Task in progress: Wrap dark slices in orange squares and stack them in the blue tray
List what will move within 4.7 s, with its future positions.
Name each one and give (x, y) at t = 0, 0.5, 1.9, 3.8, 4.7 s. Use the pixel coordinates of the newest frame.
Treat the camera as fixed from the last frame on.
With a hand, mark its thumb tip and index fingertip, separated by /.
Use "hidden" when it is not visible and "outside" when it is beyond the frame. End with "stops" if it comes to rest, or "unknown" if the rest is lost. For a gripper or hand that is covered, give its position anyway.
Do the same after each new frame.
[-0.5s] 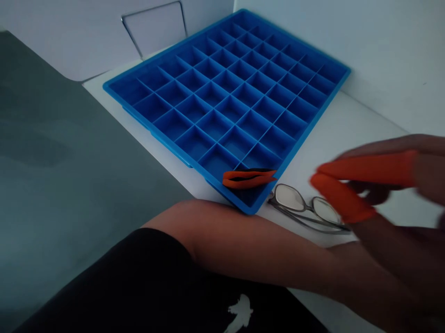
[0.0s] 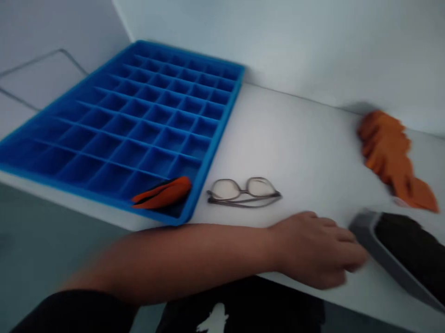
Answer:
orange square pouch: (421, 194) (421, 194) (427, 195) hidden (400, 203)
left hand: (345, 271)/(353, 267) (337, 254)/(348, 239) (326, 225)/(331, 177) (362, 254)/(377, 185) (369, 187)/(348, 187)

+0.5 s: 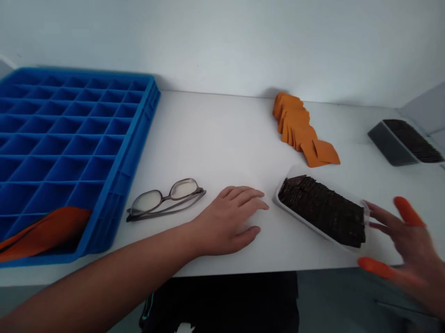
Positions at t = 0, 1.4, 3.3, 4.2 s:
orange square pouch: (326, 152) (326, 153) (288, 140) (215, 179)
left hand: (257, 229)/(266, 211) (247, 206)/(240, 163) (258, 224)/(242, 163) (227, 169)/(225, 172)

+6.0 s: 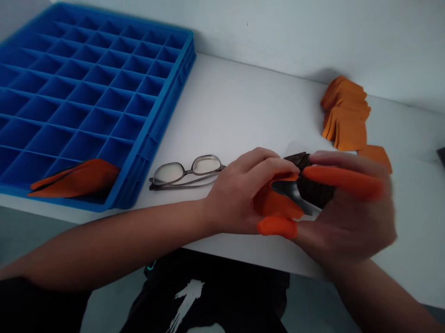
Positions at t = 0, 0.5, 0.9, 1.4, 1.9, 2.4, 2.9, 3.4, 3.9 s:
orange square pouch: (280, 197) (276, 198) (276, 199) (273, 204) (278, 196) (280, 194) (278, 199) (279, 198) (281, 205)
left hand: (299, 217)/(300, 178) (287, 219)/(299, 183) (276, 214)/(291, 184) (279, 219)/(291, 187) (285, 208)/(303, 171) (293, 217)/(310, 157) (301, 232)/(311, 191) (298, 232)/(310, 192) (296, 244)/(309, 195)

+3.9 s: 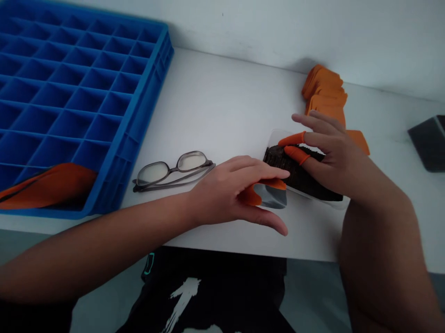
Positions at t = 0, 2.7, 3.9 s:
orange square pouch: (264, 193) (259, 190) (252, 180)
left hand: (281, 229)/(288, 180) (257, 275)/(289, 174) (288, 231)/(279, 163)
right hand: (291, 153)/(283, 149) (302, 192)/(295, 196) (284, 203)/(260, 174)

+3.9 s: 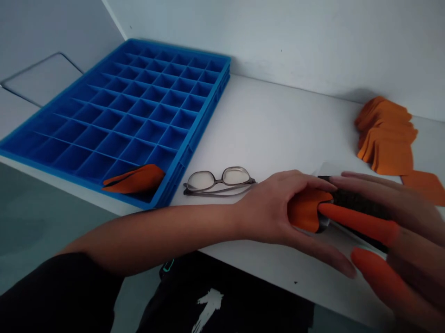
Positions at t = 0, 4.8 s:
orange square pouch: (309, 210) (111, 172)
left hand: (355, 278)/(340, 198) (317, 227)/(321, 204)
right hand: (350, 245)/(329, 208) (246, 142)/(242, 150)

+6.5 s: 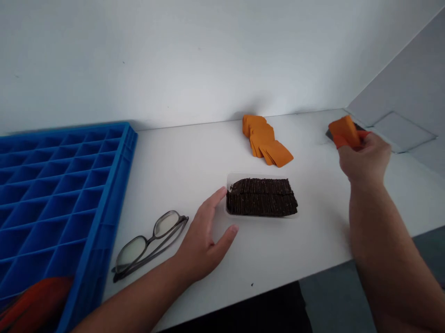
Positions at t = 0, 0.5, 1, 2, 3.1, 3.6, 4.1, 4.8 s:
orange square pouch: (287, 169) (218, 216) (219, 200) (222, 217) (214, 207) (226, 211) (220, 217) (209, 228)
left hand: (232, 227)/(224, 191) (208, 220)/(213, 215) (204, 224)/(209, 212) (228, 236)/(205, 198) (214, 215)/(208, 212) unknown

